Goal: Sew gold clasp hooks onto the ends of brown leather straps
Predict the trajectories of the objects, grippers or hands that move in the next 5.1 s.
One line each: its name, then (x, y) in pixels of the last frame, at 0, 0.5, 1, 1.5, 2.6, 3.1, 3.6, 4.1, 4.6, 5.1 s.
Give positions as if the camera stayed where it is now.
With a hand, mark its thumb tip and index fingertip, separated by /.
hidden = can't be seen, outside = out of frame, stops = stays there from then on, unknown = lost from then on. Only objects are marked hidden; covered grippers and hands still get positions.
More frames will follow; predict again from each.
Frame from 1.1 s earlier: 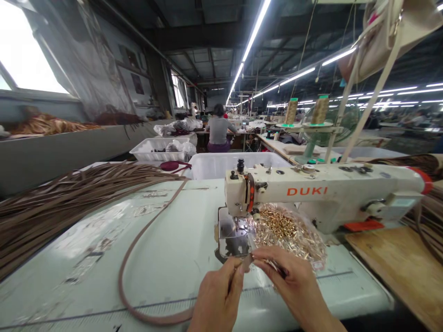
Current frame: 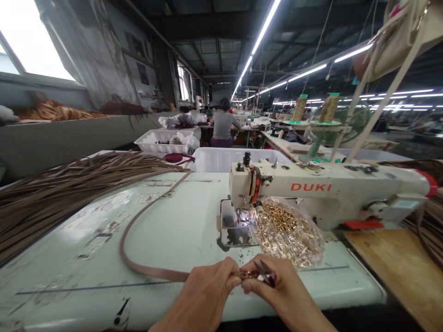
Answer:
brown leather strap: (123, 247) (132, 232) (156, 197) (169, 192) (222, 204) (223, 205) (223, 206) (222, 206) (223, 203) (225, 200)
gold clasp hook: (246, 275) (247, 275) hidden hidden hidden (240, 230) (240, 227) (240, 226) (239, 224) (236, 225)
dark red thread snips: (265, 272) (265, 268) (250, 231) hidden hidden hidden hidden hidden hidden (247, 226)
left hand: (234, 276)/(236, 288) (238, 270)/(239, 278) (234, 231)/(236, 234) (236, 226)/(239, 226) (237, 219)/(240, 223) (232, 222)/(242, 222) (234, 221)/(240, 222) (235, 221)/(240, 221) (234, 216)/(237, 218) unknown
right hand: (244, 282)/(246, 281) (243, 273)/(245, 279) (245, 234)/(241, 233) (247, 233)/(240, 237) (250, 234)/(242, 227) (256, 223)/(259, 233) (259, 223)/(253, 225) (256, 222)/(251, 222) (254, 222)/(247, 221) (246, 229)/(245, 225)

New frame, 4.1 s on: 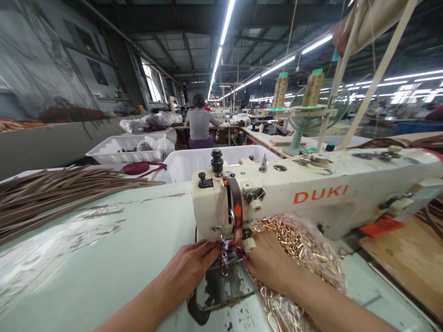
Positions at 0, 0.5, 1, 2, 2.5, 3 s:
brown leather strap: (196, 235) (197, 231) (199, 225) (179, 220) (179, 215) (179, 214)
gold clasp hook: (224, 264) (223, 260) (218, 265) (235, 247) (227, 246) (228, 247)
right hand: (247, 250)/(240, 251) (244, 252)/(235, 249) (233, 268)/(232, 260) (243, 242)/(244, 248) (241, 242)/(239, 245) (240, 248)/(240, 250)

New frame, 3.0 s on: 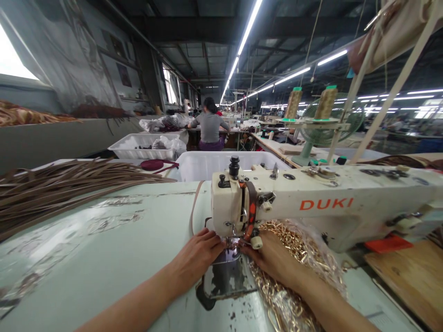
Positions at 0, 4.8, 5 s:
brown leather strap: (192, 210) (191, 226) (190, 222)
left hand: (222, 251)/(231, 248) (228, 286)/(234, 256) (225, 286)/(234, 258)

